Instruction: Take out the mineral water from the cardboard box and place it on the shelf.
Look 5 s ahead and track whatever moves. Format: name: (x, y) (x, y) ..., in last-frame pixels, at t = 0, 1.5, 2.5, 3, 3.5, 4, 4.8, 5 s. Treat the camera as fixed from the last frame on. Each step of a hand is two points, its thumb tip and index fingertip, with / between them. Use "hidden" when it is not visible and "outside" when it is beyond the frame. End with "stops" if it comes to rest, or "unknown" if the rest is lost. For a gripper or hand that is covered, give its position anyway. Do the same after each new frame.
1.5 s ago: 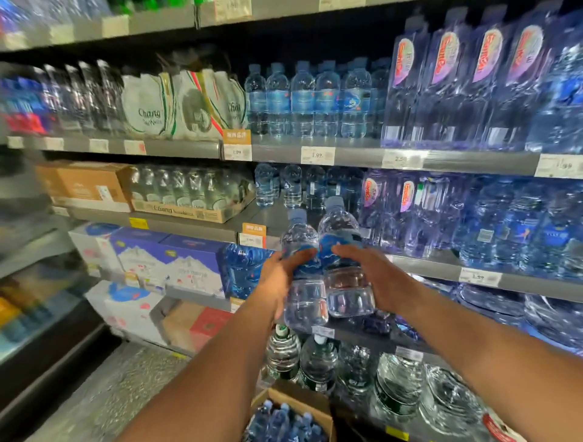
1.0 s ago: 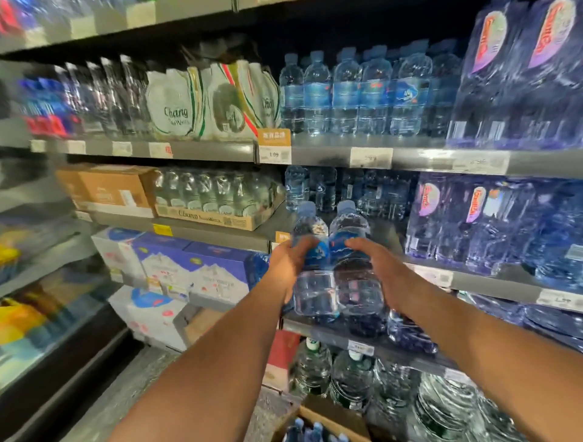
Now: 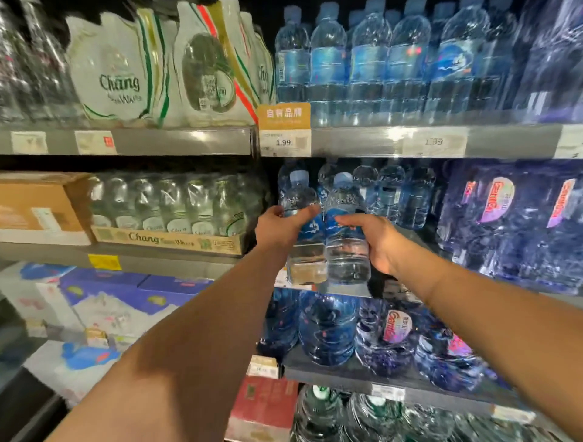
small blue-label water bottle: (303, 230) (296, 207) (291, 197) (292, 203) stops
small blue-label water bottle: (346, 230) (325, 206) (318, 199) (321, 203) stops
left hand: (318, 204)/(286, 208) (306, 232)/(285, 212) (298, 225)/(284, 225) (321, 265)/(311, 254) (370, 341)/(349, 330) outside outside outside
right hand: (330, 218)/(337, 219) (314, 233)/(328, 214) (322, 239)/(334, 228) (381, 261)/(392, 264) (430, 342)/(438, 330) outside outside outside

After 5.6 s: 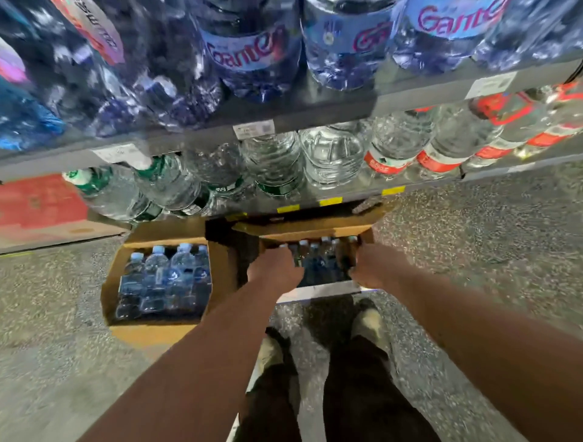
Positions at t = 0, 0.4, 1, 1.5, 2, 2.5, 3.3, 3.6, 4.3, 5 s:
small blue-label water bottle: hidden (309, 252) (309, 259) (311, 258) (303, 253) (257, 271) hidden hidden hidden hidden
small blue-label water bottle: hidden (337, 254) (330, 257) (333, 257) (329, 247) (293, 262) hidden hidden hidden hidden
left hand: (298, 265)/(286, 270) (317, 269)/(310, 273) (321, 269)/(298, 264) (321, 268)/(314, 259) (315, 257)/(312, 251) (263, 260)/(265, 261) unknown
right hand: (353, 264)/(360, 260) (349, 271)/(355, 277) (321, 272)/(332, 266) (324, 274)/(336, 268) (324, 270)/(321, 260) (288, 286)/(284, 265) unknown

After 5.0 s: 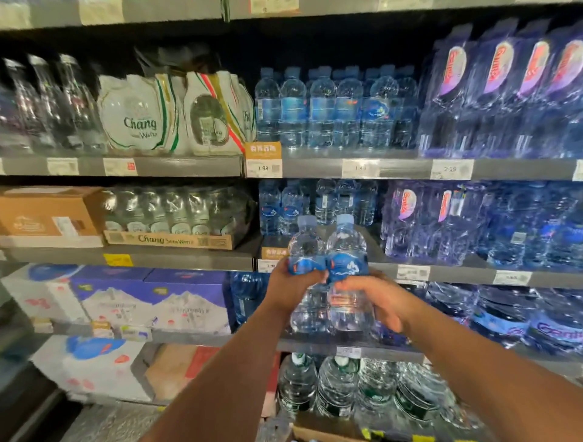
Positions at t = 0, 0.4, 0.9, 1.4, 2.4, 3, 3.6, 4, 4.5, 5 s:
small blue-label water bottle: (308, 274) (318, 238) (315, 215) (315, 216) (314, 208) stops
small blue-label water bottle: (348, 273) (352, 237) (342, 214) (339, 219) (338, 209) stops
left hand: (324, 275)/(309, 262) (335, 236)/(318, 232) (328, 216)/(313, 211) (325, 222)/(301, 208) (317, 228)/(300, 223) (313, 246)/(309, 237) (325, 286)/(317, 276) (342, 334)/(339, 314) (460, 404)/(450, 386) outside/(510, 439)
right hand: (330, 284)/(338, 273) (340, 243)/(349, 237) (330, 220)/(339, 215) (327, 234)/(347, 219) (332, 234)/(338, 227) (351, 257)/(357, 252) (365, 290)/(369, 279) (378, 336)/(388, 325) (509, 410)/(507, 395) outside

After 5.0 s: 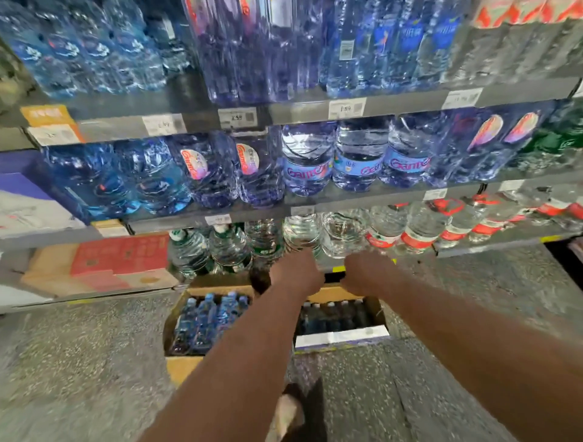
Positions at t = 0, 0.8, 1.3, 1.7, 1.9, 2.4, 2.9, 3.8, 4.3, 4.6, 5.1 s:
small blue-label water bottle: hidden hidden (314, 304) (309, 319) (308, 320) (304, 320) (319, 311) (291, 294) (224, 274) (156, 254) (94, 199)
small blue-label water bottle: hidden hidden (324, 305) (320, 318) (319, 319) (316, 321) (332, 311) (314, 291) (260, 262) (208, 242) (177, 176)
left hand: (313, 272)/(306, 260) (341, 281)/(334, 279) (321, 313)/(314, 309) (319, 328)/(301, 325) (314, 329)/(306, 326) (314, 323)/(302, 321) (322, 309)/(319, 308) (302, 288)/(294, 293) (236, 268)/(234, 265) (174, 256)/(160, 244) (109, 187)/(98, 190)
right hand: (348, 278)/(350, 275) (376, 279)/(377, 281) (340, 311)/(341, 314) (321, 334)/(322, 333) (321, 335)/(320, 332) (312, 332)/(314, 330) (328, 320)/(327, 323) (307, 299)/(303, 296) (244, 276)/(248, 268) (182, 268)/(194, 248) (126, 207)/(169, 184)

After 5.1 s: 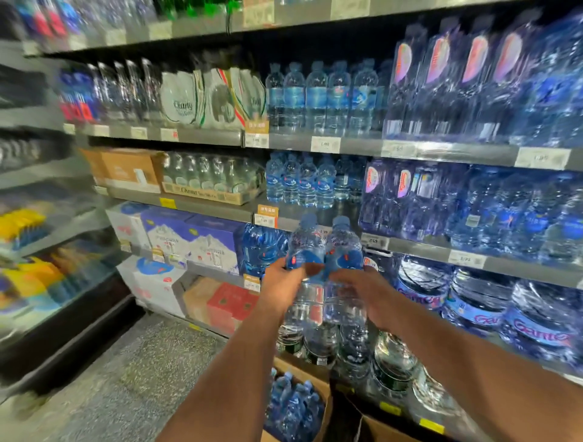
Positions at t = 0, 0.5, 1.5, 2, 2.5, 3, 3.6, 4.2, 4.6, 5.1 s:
small blue-label water bottle: (305, 266) (269, 241) (307, 195) (318, 189) (330, 195) (331, 192) (338, 191) (343, 188) (345, 187) (341, 184)
small blue-label water bottle: (344, 269) (301, 248) (332, 198) (336, 191) (344, 192) (345, 194) (350, 195) (354, 191) stops
left hand: (324, 265)/(308, 263) (281, 242)/(270, 235) (314, 197)/(308, 193) (324, 191)/(316, 182) (335, 197)/(328, 190) (335, 199)/(326, 186) (340, 200)/(330, 191) (341, 200)/(333, 199) (339, 199)/(337, 201) (331, 188)/(340, 198)
right hand: (323, 276)/(337, 271) (280, 251)/(301, 250) (316, 204)/(338, 200) (323, 196)/(339, 190) (335, 199)/(350, 192) (334, 200)/(357, 196) (341, 207)/(358, 206) (345, 204)/(362, 202) (352, 207)/(357, 206) (355, 196)/(357, 204)

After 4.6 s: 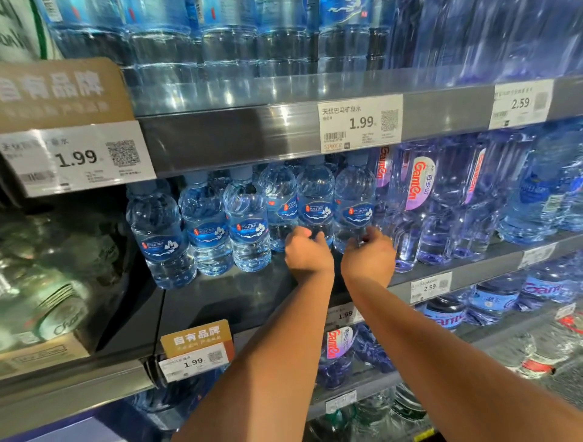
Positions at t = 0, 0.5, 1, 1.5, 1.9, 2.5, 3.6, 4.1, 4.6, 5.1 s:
small blue-label water bottle: (354, 206) (352, 204) (344, 200) (348, 200) (348, 200) (348, 200) (348, 200) hidden hidden hidden
left hand: (317, 231)/(308, 234) (306, 218)/(316, 228) (308, 218)/(319, 229) (321, 272)/(301, 271) (358, 349)/(324, 336) outside outside outside outside outside
right hand: (358, 240)/(359, 233) (366, 221)/(355, 230) (352, 218)/(350, 218) (368, 268)/(371, 266) (431, 315)/(417, 304) outside outside outside outside outside

